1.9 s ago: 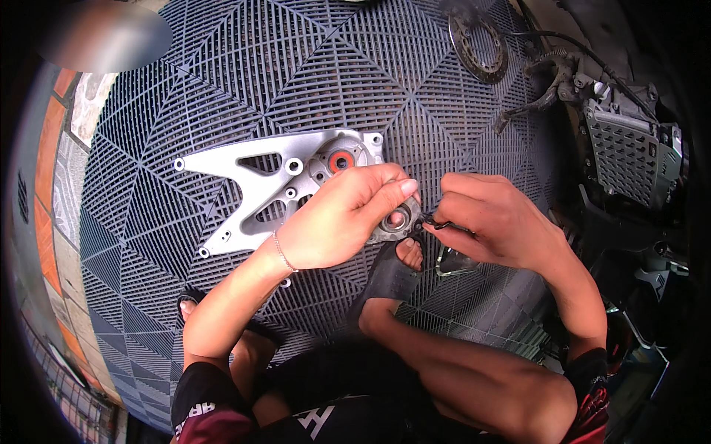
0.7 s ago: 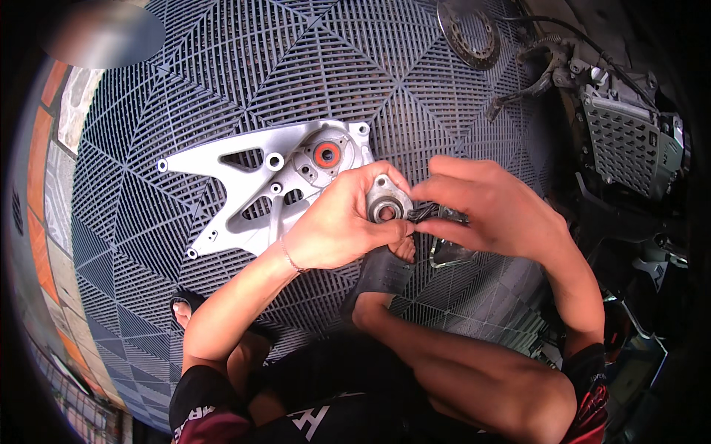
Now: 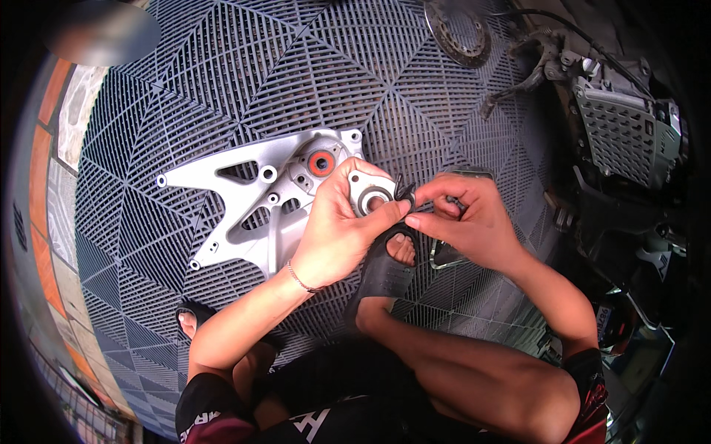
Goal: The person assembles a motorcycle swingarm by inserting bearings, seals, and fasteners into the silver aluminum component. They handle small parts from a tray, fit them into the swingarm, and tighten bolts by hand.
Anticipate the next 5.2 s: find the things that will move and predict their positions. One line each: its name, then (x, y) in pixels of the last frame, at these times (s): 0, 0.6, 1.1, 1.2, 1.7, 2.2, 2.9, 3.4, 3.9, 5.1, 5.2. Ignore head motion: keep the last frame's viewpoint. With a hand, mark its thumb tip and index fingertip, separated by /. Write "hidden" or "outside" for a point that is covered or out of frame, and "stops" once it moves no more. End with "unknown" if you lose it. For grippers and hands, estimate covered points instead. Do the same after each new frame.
gray metal flange bracket with center hole: (373, 199) (374, 199) (379, 203) (379, 203) (379, 200) (372, 200) (314, 182) (313, 184) (318, 173) (323, 170) (324, 170)
black bent wire guide clip: (403, 195) (390, 196) (400, 198) (400, 198) (407, 204) (398, 204) (333, 184) (325, 184) (329, 162) (332, 153) (333, 152)
left hand: (404, 203)/(387, 185) (405, 204)/(387, 190) (398, 224)/(395, 184) (397, 222)/(395, 183) (396, 222)/(394, 177) (404, 209)/(389, 182) (343, 189)/(329, 169) (336, 179)/(310, 162) (320, 196)/(305, 174) stops
right hand: (413, 222)/(411, 204) (423, 221)/(412, 187) (428, 217)/(417, 186) (428, 218)/(417, 187) (428, 213)/(418, 185) (424, 213)/(413, 185) (373, 188)/(368, 179) (343, 172)/(341, 169) (341, 156)/(343, 155) (351, 156)/(347, 150) (359, 154)/(354, 146)

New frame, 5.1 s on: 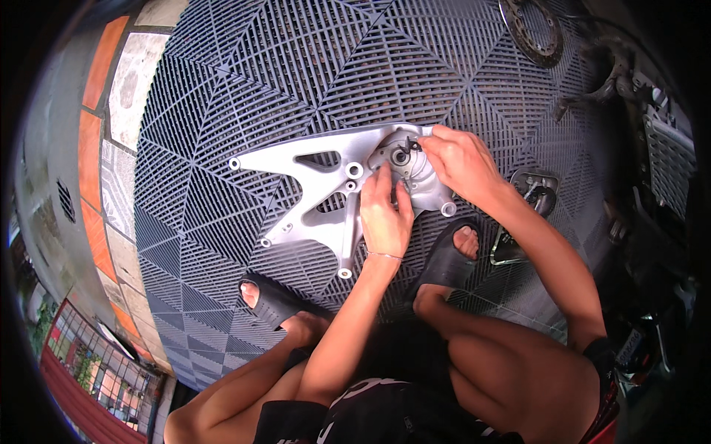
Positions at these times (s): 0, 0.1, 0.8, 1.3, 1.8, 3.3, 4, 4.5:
left hand: (397, 185)/(386, 163) (398, 185)/(385, 165) (395, 179)/(379, 160) (402, 181)/(385, 161) (404, 178)/(387, 161) (403, 143)/(409, 137) (406, 136)/(402, 133) (405, 138)/(399, 133)
right hand: (429, 151)/(426, 144) (438, 150)/(433, 141) (421, 157)/(425, 151) (421, 150)/(426, 150) (422, 150)/(423, 146) (469, 132)/(456, 126) (456, 140)/(461, 132) (431, 154)/(429, 150)

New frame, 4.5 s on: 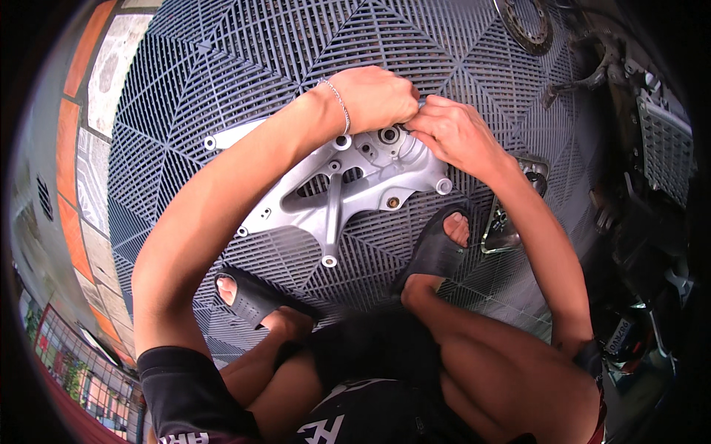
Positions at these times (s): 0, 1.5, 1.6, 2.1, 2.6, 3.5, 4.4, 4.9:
left hand: (393, 115)/(386, 110) (402, 107)/(399, 96) (402, 105)/(399, 96) (401, 113)/(398, 104) (407, 117)/(400, 110) (396, 115)/(387, 105) (388, 126)/(388, 106) (387, 126)/(385, 113)
right hand: (421, 132)/(418, 128) (419, 127)/(411, 113) (418, 124)/(410, 112) (419, 123)/(412, 113) (417, 126)/(408, 114) (412, 127)/(412, 114) (413, 127)/(415, 119) (414, 127)/(416, 122)

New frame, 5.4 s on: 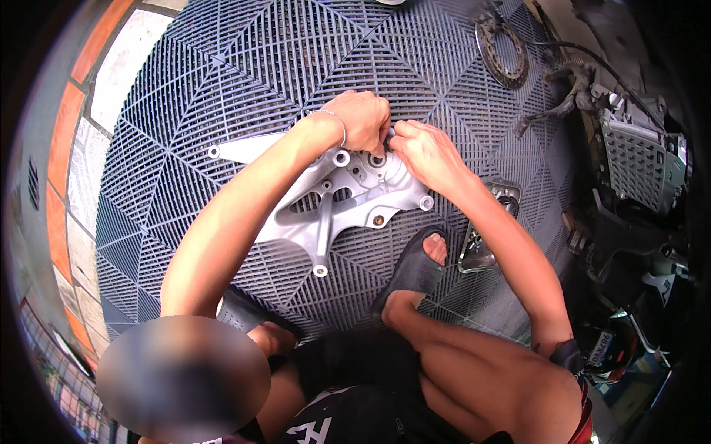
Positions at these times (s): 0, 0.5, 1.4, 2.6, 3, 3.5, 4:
left hand: (376, 153)/(373, 140) (377, 153)/(375, 140) (375, 153)/(373, 141) (366, 153)/(371, 145) (369, 149)/(376, 145) (370, 128)/(373, 114) (356, 230)/(367, 216)
right hand: (402, 152)/(401, 149) (398, 155)/(401, 149) (401, 154)/(399, 149) (422, 159)/(422, 149) (434, 150)/(435, 141) (392, 177)/(391, 170) (397, 177)/(395, 174)

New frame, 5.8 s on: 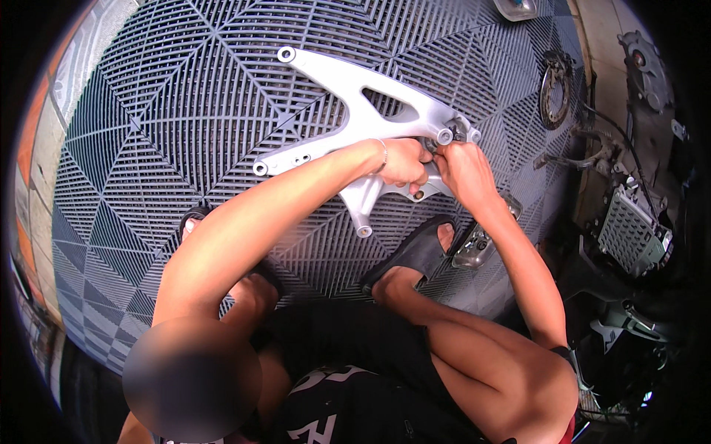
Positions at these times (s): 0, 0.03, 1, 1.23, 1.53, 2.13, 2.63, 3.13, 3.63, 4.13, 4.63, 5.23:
gray metal flange bracket with center hole: (432, 150) (432, 150) (430, 145) (431, 143) (429, 143) (428, 146) (430, 145) (431, 146) (430, 145) (431, 145) (430, 145) (423, 134)
left hand: (417, 185)/(430, 168) (416, 185)/(431, 165) (414, 179)/(430, 157) (414, 178)/(430, 156) (414, 174)/(428, 165) (411, 175)/(426, 158) (417, 177)/(428, 156) (419, 171)/(428, 159) (417, 177)/(429, 157) (419, 170)/(429, 160) (419, 174)/(430, 159) (402, 165)/(406, 150)
right hand: (443, 159)/(444, 158) (442, 158)/(445, 159) (443, 159)/(443, 157) (444, 157)/(447, 156) (440, 156)/(441, 156) (441, 160)/(441, 159) (443, 158)/(444, 156) (445, 157)/(445, 154) (438, 158)/(447, 158) (441, 158)/(443, 155) (442, 155)/(443, 153) (464, 145)/(464, 149)

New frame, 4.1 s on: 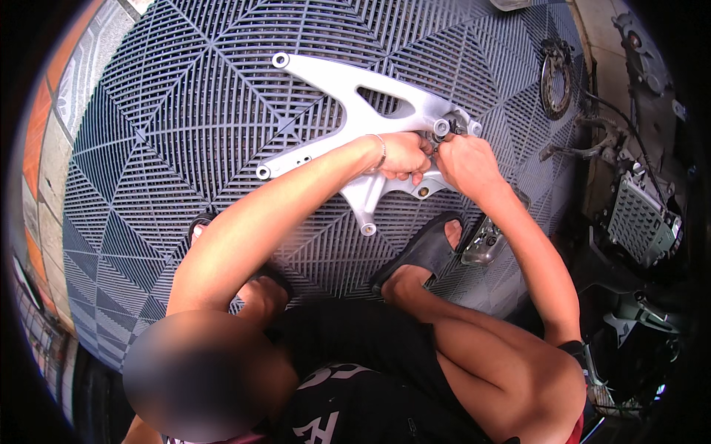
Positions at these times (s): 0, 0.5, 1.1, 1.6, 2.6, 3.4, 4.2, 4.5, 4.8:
gray metal flange bracket with center hole: (433, 145) (432, 145) (425, 134) (410, 129) (411, 130) (410, 129) (429, 139) (430, 137) (432, 133)
black slotted sensor ring: (514, 213) (514, 213) (514, 213) (514, 213) (502, 236) (498, 233) (508, 230) stops
small silver bolt: hidden hidden hidden hidden hidden hidden (513, 220) (475, 158) hidden
left hand: (422, 171)/(432, 160) (422, 174)/(433, 159) (405, 167)/(409, 151) (394, 174)/(388, 150) (390, 177)/(383, 153) (390, 179)/(378, 152) (404, 190)/(412, 151) (411, 196)/(417, 138) (417, 197)/(414, 138)
right hand: (444, 157)/(446, 155) (445, 154)/(445, 152) (466, 143)/(466, 147) (438, 184)/(436, 171) (506, 234)/(507, 230) (493, 234)/(494, 232) (514, 224)/(517, 222) (480, 170)/(484, 159) (440, 149)/(443, 145)

